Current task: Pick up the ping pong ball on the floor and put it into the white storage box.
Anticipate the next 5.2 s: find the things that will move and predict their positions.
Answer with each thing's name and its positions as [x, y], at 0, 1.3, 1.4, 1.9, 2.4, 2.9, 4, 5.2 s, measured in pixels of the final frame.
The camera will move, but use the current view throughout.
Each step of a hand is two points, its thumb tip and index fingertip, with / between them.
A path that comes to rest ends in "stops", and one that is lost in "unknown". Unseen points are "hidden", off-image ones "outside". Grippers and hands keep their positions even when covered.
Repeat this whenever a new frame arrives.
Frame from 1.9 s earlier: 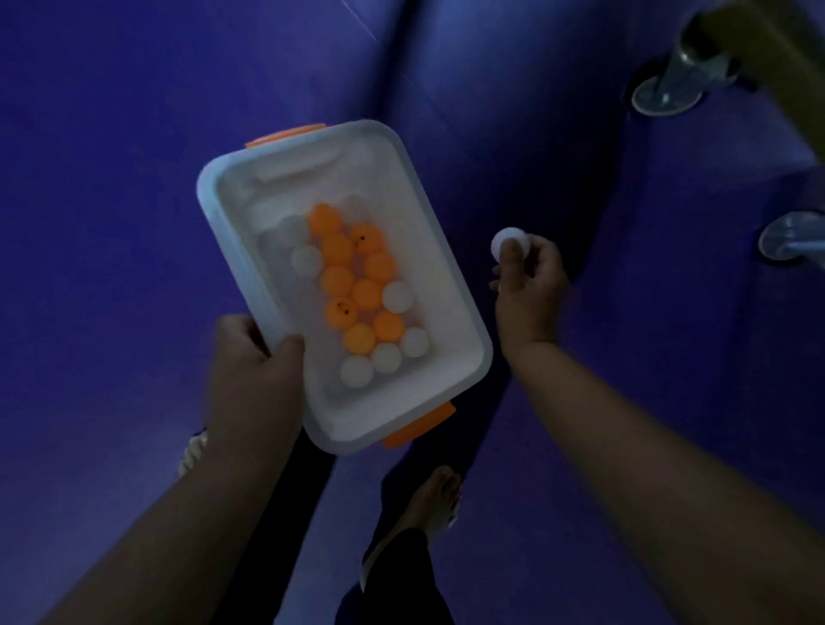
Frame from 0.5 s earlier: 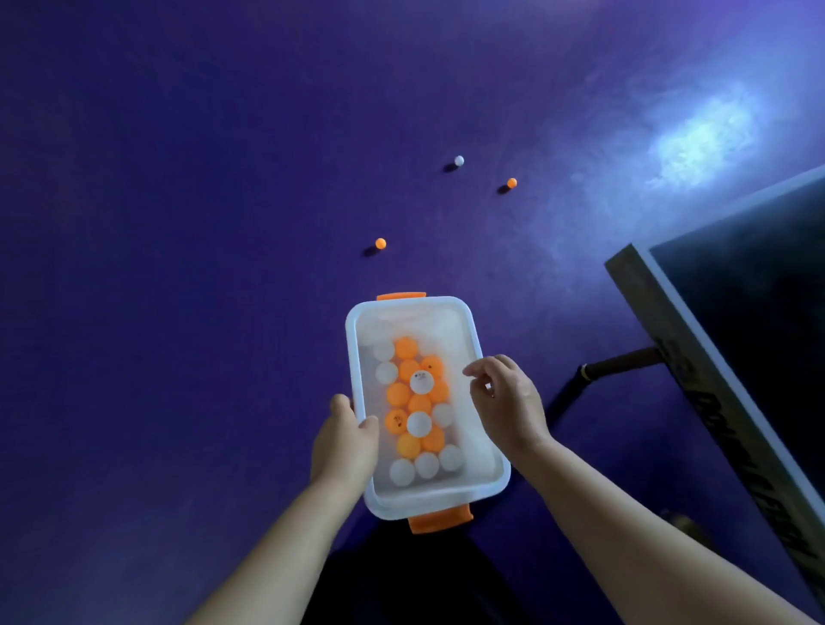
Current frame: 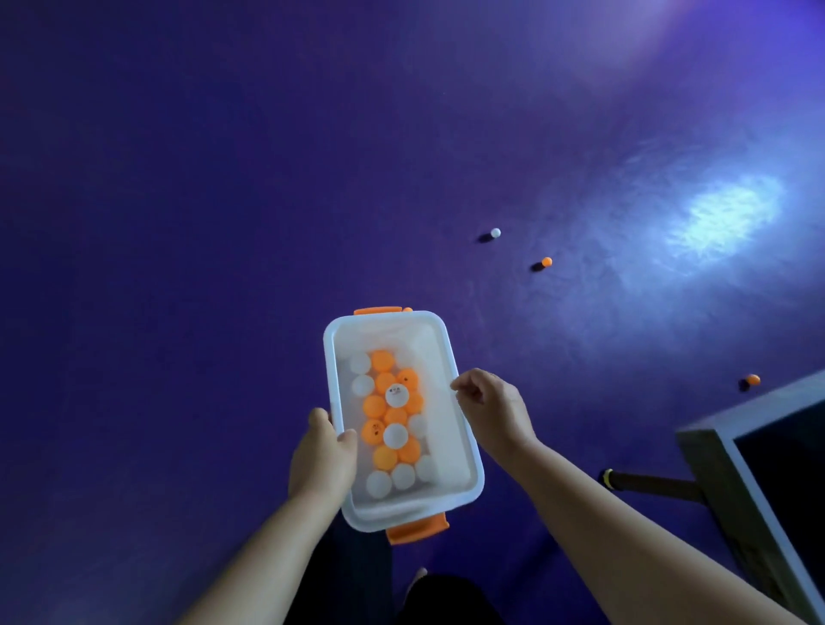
white storage box with orange latches: [401, 419] [374, 229] [372, 232] [366, 257] [379, 235] [429, 173] [477, 191] [558, 145]
white ping pong ball: [397, 396] [376, 218] [374, 223] [370, 250] [381, 228] [430, 164] [481, 188] [562, 141]
orange ping pong ball: [408, 315] [408, 315] [408, 315] [405, 315] [416, 256] [421, 182] [471, 199] [549, 158]
white ping pong ball: [495, 233] [495, 233] [495, 233] [495, 233] [495, 233] [495, 233] hidden [570, 156]
orange ping pong ball: [547, 262] [547, 262] [547, 262] [547, 262] [547, 262] [547, 262] [547, 262] [551, 154]
left hand: [344, 429]/[335, 431] [349, 229]/[344, 232] [349, 232]/[344, 234] [348, 258]/[344, 259] [360, 235]/[357, 236] [407, 168]/[403, 170] [463, 189]/[462, 187] [541, 140]/[537, 140]
right hand: [466, 390]/[452, 388] [442, 238]/[435, 239] [435, 250]/[428, 251] [406, 310]/[405, 298] [409, 248]/[416, 240] [461, 184]/[466, 175] [493, 237]/[495, 233] [566, 137]/[577, 142]

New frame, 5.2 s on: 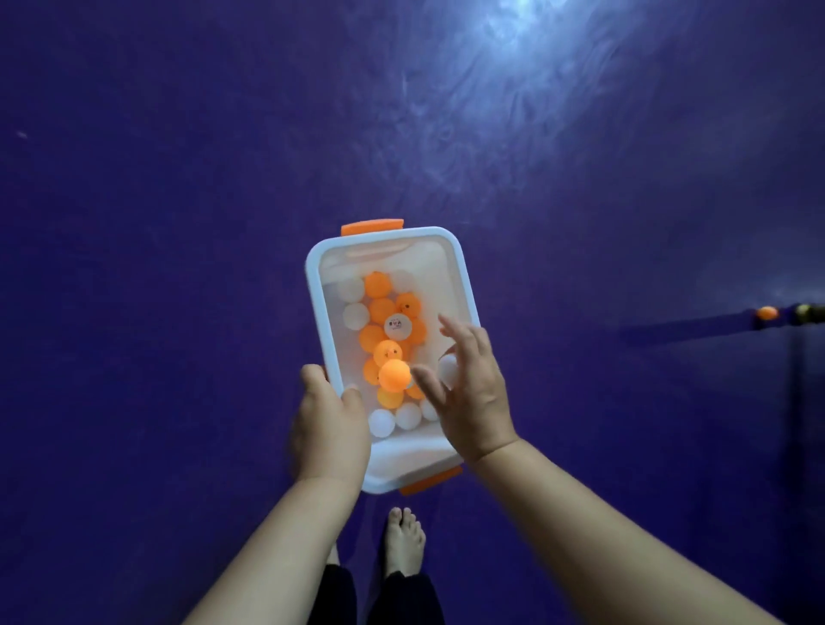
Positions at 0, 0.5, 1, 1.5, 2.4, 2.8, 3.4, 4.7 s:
white storage box with orange latches: [397, 357] [704, 254] hidden outside outside outside [797, 221] outside
white ping pong ball: [397, 326] [713, 135] hidden hidden hidden hidden hidden hidden
orange ping pong ball: [388, 353] [671, 230] hidden hidden outside outside [793, 217] outside
white ping pong ball: [449, 370] [775, 230] outside outside outside outside [797, 230] outside
orange ping pong ball: [767, 313] [767, 313] [767, 313] [767, 313] [767, 313] [767, 313] [766, 312] outside
left hand: [344, 382]/[333, 385] [475, 285]/[408, 302] unknown
right hand: [412, 361]/[441, 312] outside outside outside outside outside [783, 307]/[784, 300] outside

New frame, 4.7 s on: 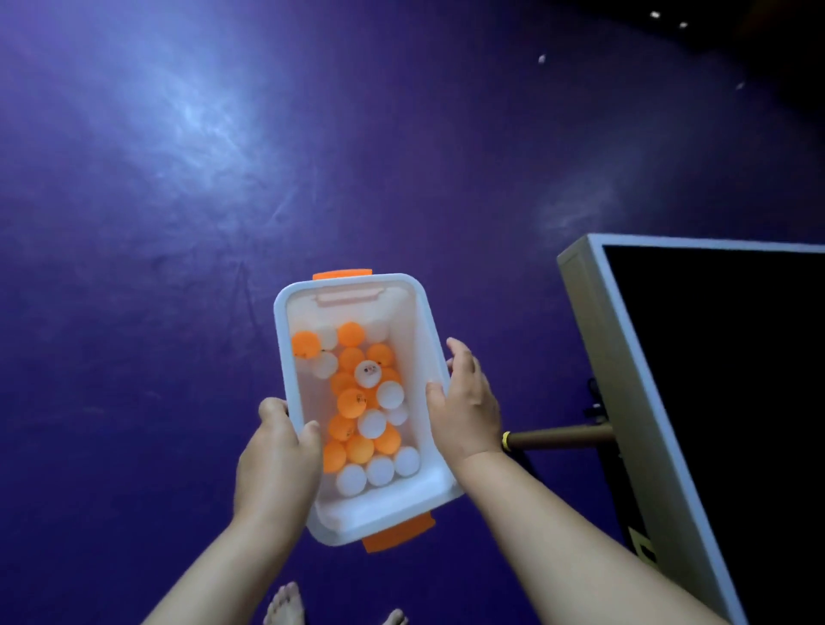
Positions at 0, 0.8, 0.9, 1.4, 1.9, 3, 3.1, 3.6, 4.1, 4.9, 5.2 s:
white storage box with orange latches: [369, 406] [473, 147] [492, 117] outside outside outside outside outside outside outside outside
orange ping pong ball: [305, 344] [410, 93] [431, 69] outside outside outside outside outside outside outside outside
left hand: [308, 413]/[296, 419] [389, 121]/[378, 118] [416, 97]/[401, 89] outside outside outside outside outside outside outside outside
right hand: [436, 377]/[450, 334] [539, 163]/[547, 124] [555, 131]/[561, 94] outside outside outside outside outside outside outside [557, 20]/[555, 25]

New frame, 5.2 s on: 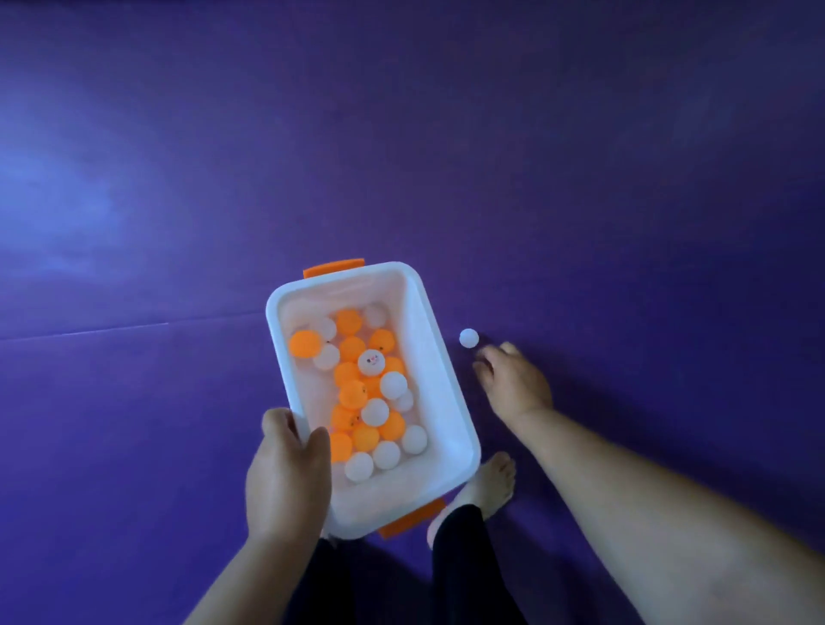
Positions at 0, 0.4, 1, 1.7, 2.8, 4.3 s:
white storage box with orange latches: [373, 397] [392, 374] [592, 313] hidden hidden hidden
orange ping pong ball: [304, 344] [343, 327] [505, 207] hidden hidden hidden
white ping pong ball: [469, 338] [464, 347] [655, 261] hidden hidden outside
left hand: [312, 426]/[297, 433] [348, 393]/[337, 393] [493, 326]/[484, 328] unknown
right hand: [477, 362]/[480, 356] [465, 351]/[458, 338] [741, 228]/[684, 227] unknown

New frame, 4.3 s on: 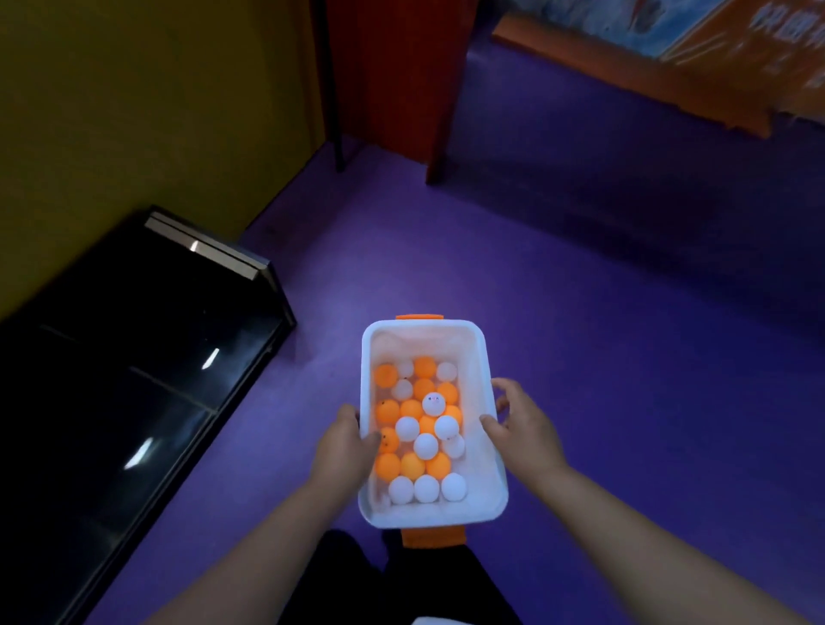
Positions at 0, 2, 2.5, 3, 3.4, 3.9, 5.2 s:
white storage box with orange latches: [431, 424] [396, 353] [409, 306] [479, 235] [562, 190] [626, 144] outside
orange ping pong ball: [384, 375] [373, 348] [387, 299] [450, 219] [537, 162] [613, 110] outside
white ping pong ball: [407, 428] [391, 358] [407, 310] [469, 240] [549, 191] hidden hidden
white ping pong ball: hidden [413, 328] [435, 291] [458, 228] [544, 184] [617, 147] outside
left hand: [373, 428]/[359, 430] [384, 367]/[381, 367] [396, 317]/[391, 321] [451, 244]/[447, 245] [524, 188]/[520, 188] [587, 128]/[586, 124] outside
right hand: [483, 413]/[491, 381] [412, 328]/[406, 327] [427, 287]/[429, 279] [508, 226]/[508, 212] [598, 190]/[605, 173] [658, 163]/[675, 152] outside

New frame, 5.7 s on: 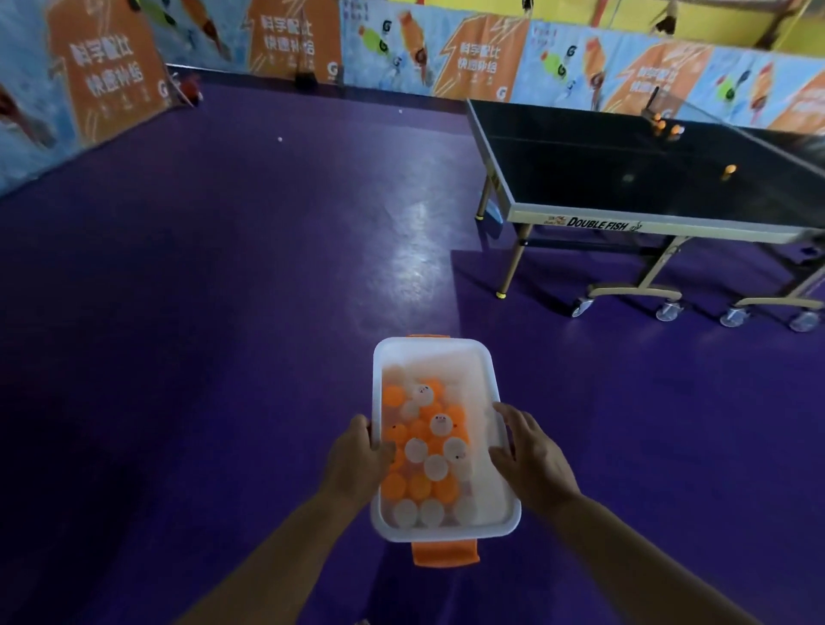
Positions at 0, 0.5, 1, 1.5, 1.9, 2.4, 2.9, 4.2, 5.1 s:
white storage box with orange latches: [442, 439] [420, 303] [380, 222] [335, 153] [330, 126] [303, 97] [283, 68] [267, 38] [254, 53]
orange ping pong ball: [393, 396] [388, 276] [351, 208] [314, 141] [311, 116] [286, 90] [268, 62] [256, 34] [242, 51]
white ping pong ball: [423, 394] [408, 276] [366, 205] [326, 140] [322, 115] [295, 89] [276, 61] [262, 33] [247, 50]
left hand: [392, 435]/[378, 435] [388, 301]/[380, 302] [355, 224]/[348, 227] [314, 152]/[309, 156] [311, 126]/[308, 126] [290, 97]/[287, 96] [270, 70]/[267, 69] [258, 40]/[256, 37] [246, 53]/[244, 53]
right hand: [491, 447]/[495, 403] [453, 304]/[457, 281] [405, 220]/[401, 209] [356, 152]/[355, 145] [348, 127]/[347, 122] [318, 97]/[315, 94] [298, 74]/[296, 71] [278, 42]/[278, 39] [264, 54]/[263, 54]

